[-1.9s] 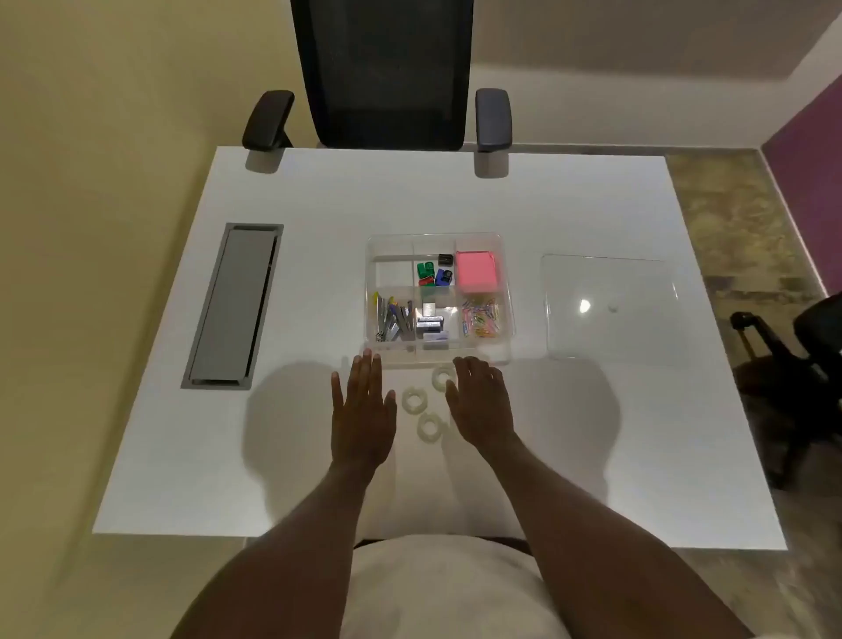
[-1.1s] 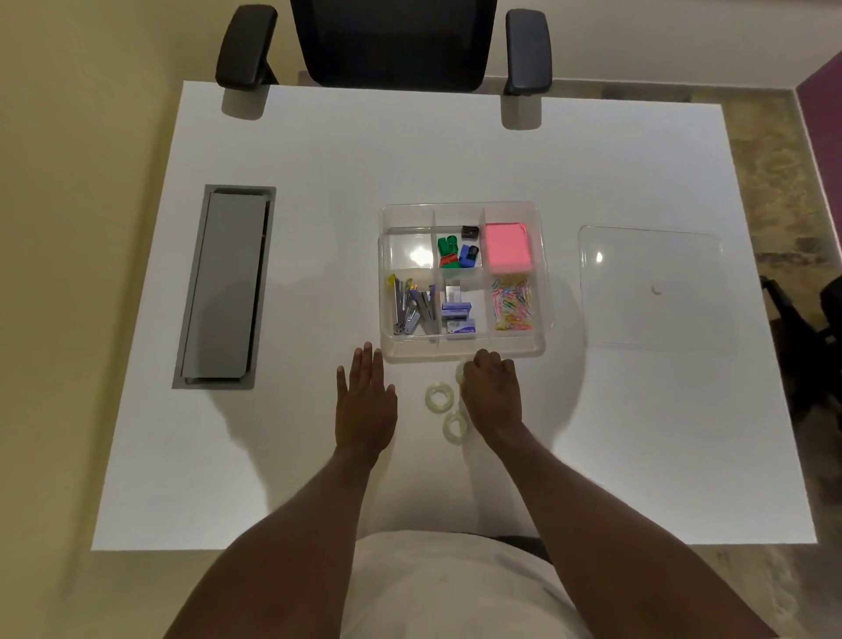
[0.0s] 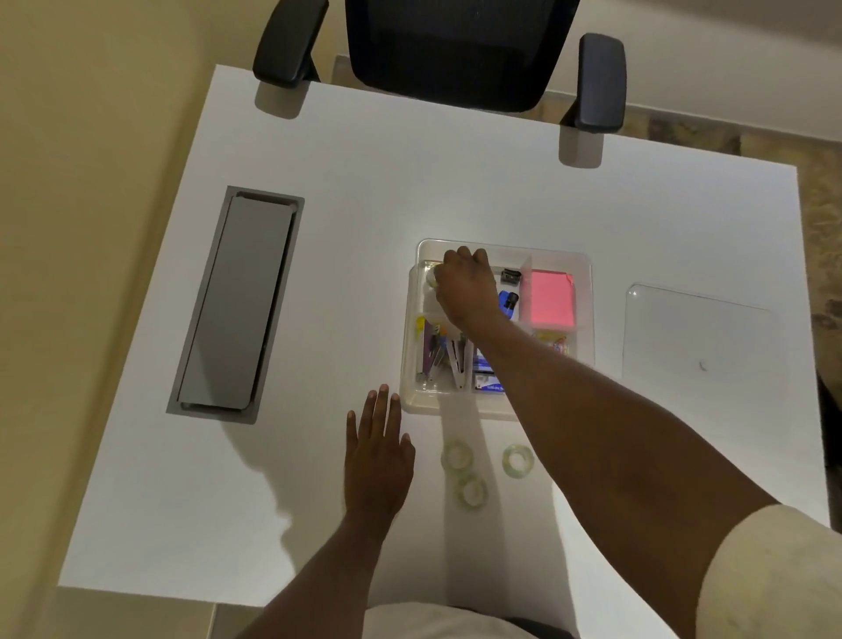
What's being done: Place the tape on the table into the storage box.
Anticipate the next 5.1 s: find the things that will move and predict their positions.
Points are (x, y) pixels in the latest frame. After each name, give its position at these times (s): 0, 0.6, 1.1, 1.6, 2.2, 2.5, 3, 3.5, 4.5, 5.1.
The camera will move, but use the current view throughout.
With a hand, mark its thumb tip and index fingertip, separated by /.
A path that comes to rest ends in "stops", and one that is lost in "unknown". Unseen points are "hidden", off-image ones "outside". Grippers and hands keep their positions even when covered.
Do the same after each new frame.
clear tape roll: (457, 457) (457, 457) (457, 457) (457, 457) (447, 443) (461, 368) (454, 286) (451, 275) stops
left hand: (405, 435)/(391, 397) (406, 435)/(392, 397) (406, 437)/(391, 394) (419, 446)/(394, 394) stops
right hand: (456, 281)/(450, 283) (455, 287)/(448, 288) (465, 371)/(465, 366) (455, 466)/(468, 442) (437, 461)/(452, 426) (450, 390)/(468, 355) (445, 301)/(462, 276) (466, 280)/(461, 271) (513, 416)/(522, 410) (513, 480)/(526, 445)

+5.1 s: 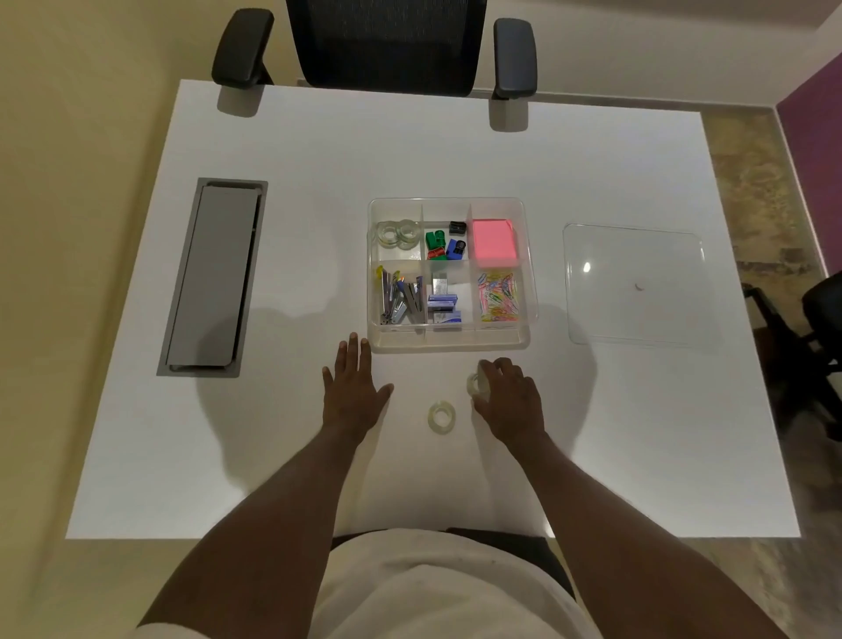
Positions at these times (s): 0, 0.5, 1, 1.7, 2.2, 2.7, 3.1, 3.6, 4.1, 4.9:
clear tape roll: (441, 416) (441, 416) (427, 385) hidden hidden (394, 266) (394, 266) (394, 266) (394, 266) hidden
clear tape roll: (479, 386) (474, 387) (468, 365) (428, 291) (434, 285) (421, 244) (403, 242) stops
left hand: (390, 382)/(360, 340) (428, 405)/(410, 371) (436, 400)/(423, 366) (401, 250)/(385, 232) (399, 242)/(382, 231) (352, 308)/(347, 290) (354, 319)/(340, 292) (357, 321)/(340, 296) (353, 314)/(339, 291) (383, 239)/(386, 226)
right hand: (475, 399)/(485, 368) (468, 398)/(480, 371) (456, 377)/(473, 348) (420, 307)/(438, 276) (425, 291)/(442, 260) (423, 253)/(426, 232) (404, 238)/(408, 225) (420, 237)/(413, 230) (430, 240)/(417, 230) (429, 241)/(418, 229)

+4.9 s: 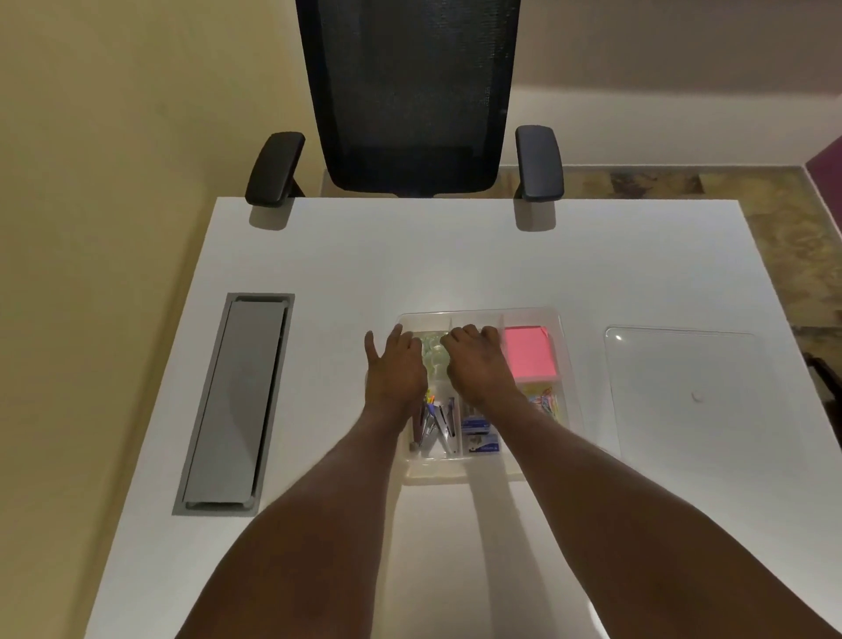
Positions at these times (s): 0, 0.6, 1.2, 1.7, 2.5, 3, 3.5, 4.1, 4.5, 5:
clear tape roll: (438, 358) hidden hidden hidden (431, 373) (433, 375) (432, 373) (436, 371) (439, 365) (439, 365)
left hand: (412, 361)/(415, 343) (431, 360)/(428, 346) (419, 359)/(411, 349) (432, 363)/(418, 365) (411, 376)/(409, 381) (425, 378)/(414, 386) (432, 383)/(415, 389) (446, 389)/(433, 371) (441, 388)/(433, 349) (435, 365)/(428, 328)
right hand: (461, 362)/(448, 347) (443, 369)/(437, 344) (446, 369)/(440, 347) (436, 363)/(437, 340) (452, 377)/(447, 375) (436, 381)/(445, 380) (435, 378)/(446, 382) (440, 387)/(446, 381) (442, 392)/(444, 371) (449, 388)/(446, 366)

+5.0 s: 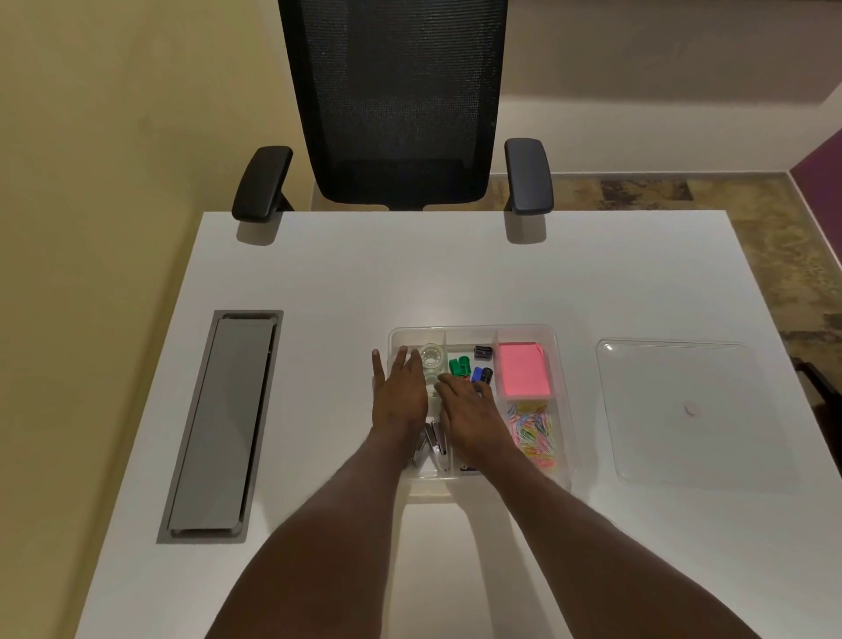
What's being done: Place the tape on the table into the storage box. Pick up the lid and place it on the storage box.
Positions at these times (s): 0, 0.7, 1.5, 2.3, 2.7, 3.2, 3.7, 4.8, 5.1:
clear plastic lid: (691, 410) (691, 410) (691, 410) (691, 410) (691, 410) (689, 411) (697, 413) (540, 348) (516, 348)
left hand: (427, 383)/(419, 345) (417, 425)/(415, 404) (484, 545)/(489, 506) (646, 500)/(641, 464) (638, 442)/(617, 402) (629, 413)/(604, 398) (609, 395)/(599, 380) (402, 354)/(408, 347) (381, 369)/(387, 359)
right hand: (441, 407)/(438, 384) (453, 431)/(453, 412) (577, 545)/(577, 513) (752, 476)/(753, 453) (759, 433)/(767, 416) (756, 412)/(781, 408) (808, 396)/(797, 394) (694, 353)/(677, 346) (672, 345)/(648, 345)

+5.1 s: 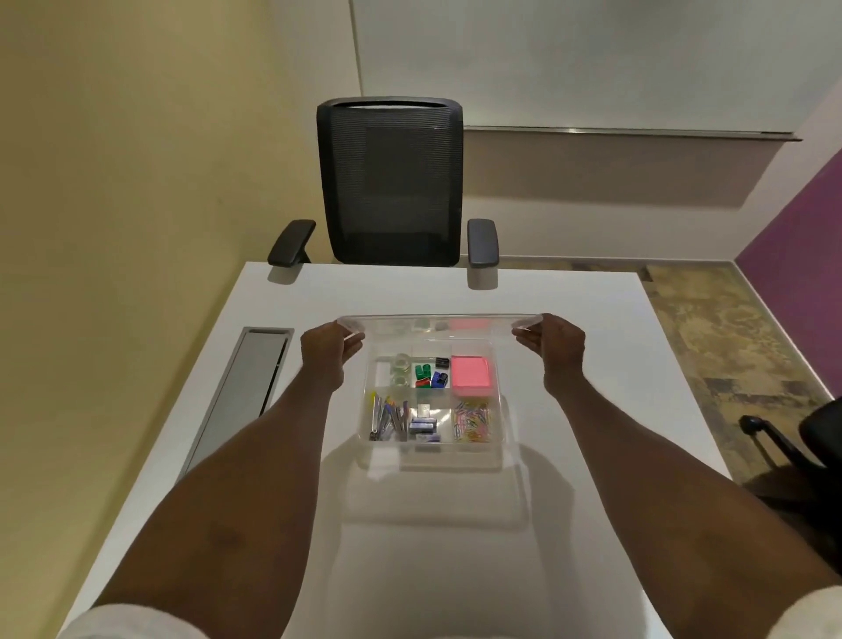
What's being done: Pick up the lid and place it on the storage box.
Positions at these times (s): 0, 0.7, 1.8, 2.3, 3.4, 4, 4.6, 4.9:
clear plastic lid: (441, 325) (431, 380) (431, 387) (431, 387) (432, 392) (427, 395) (429, 395) (431, 387)
left hand: (352, 332)/(357, 327) (362, 380)/(356, 378) (365, 383)/(365, 382) (380, 360)/(368, 345) (396, 361)/(384, 338) (461, 392)/(456, 363) (463, 396)/(457, 365) (437, 414)/(433, 387)
right hand: (537, 322)/(525, 325) (501, 375)/(505, 375) (499, 383)/(497, 385) (480, 363)/(492, 348) (475, 365)/(483, 339) (486, 454)/(491, 428) (472, 471)/(491, 433) (449, 472)/(459, 435)

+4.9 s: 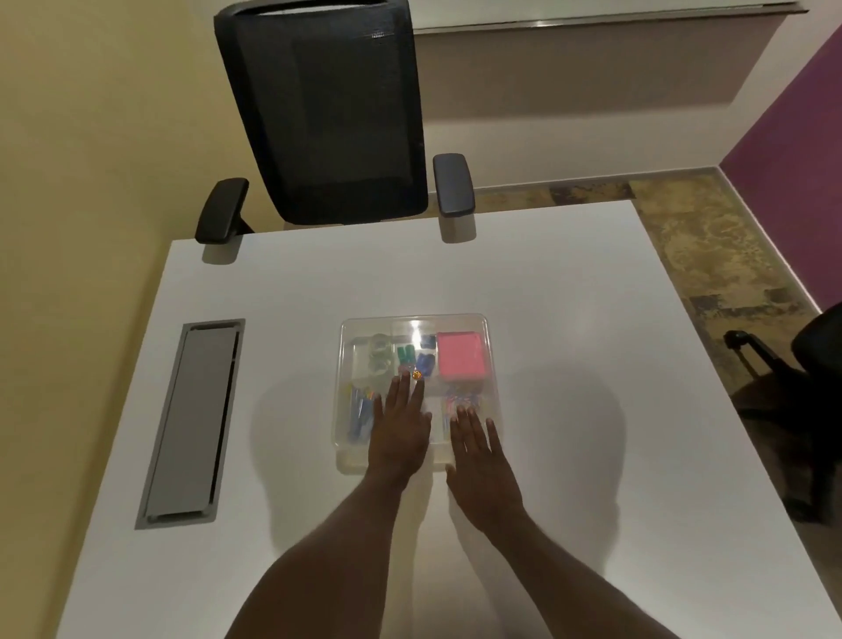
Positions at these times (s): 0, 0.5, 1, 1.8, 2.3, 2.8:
left hand: (424, 409)/(416, 376) (382, 461)/(354, 425) (387, 467)/(358, 432) (420, 446)/(405, 393) (422, 440)/(405, 388) (415, 409)/(401, 359)
right hand: (445, 471)/(452, 428) (416, 474)/(409, 428) (420, 467)/(413, 427) (423, 445)/(425, 400) (421, 435)/(423, 393) (421, 404)/(421, 364)

